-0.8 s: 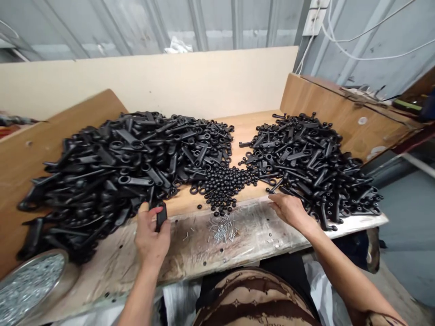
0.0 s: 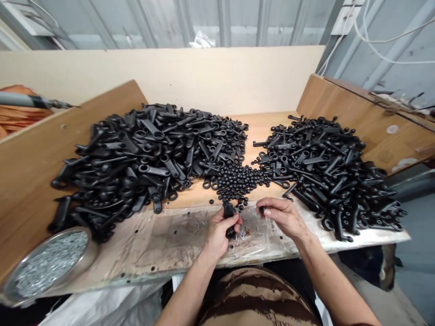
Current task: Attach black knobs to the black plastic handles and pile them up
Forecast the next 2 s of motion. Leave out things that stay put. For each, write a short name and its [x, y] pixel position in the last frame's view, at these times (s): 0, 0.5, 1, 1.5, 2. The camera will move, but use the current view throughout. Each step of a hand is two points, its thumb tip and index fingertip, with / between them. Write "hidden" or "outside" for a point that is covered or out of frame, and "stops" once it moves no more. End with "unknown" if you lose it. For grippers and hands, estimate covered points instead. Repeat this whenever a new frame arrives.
black plastic handle: [229, 217] [250, 220] [249, 222] [274, 210] [374, 160]
small black ball knob: [262, 210] [262, 224] [258, 224] hidden hidden
left hand: [240, 216]/[239, 210] [252, 223]/[253, 209] [245, 226]/[245, 207] [267, 219]/[262, 197] [202, 192]/[198, 192]
right hand: [264, 211]/[258, 206] [262, 229]/[258, 219] [258, 229]/[254, 221] [290, 211]/[283, 206] [375, 160]/[372, 160]

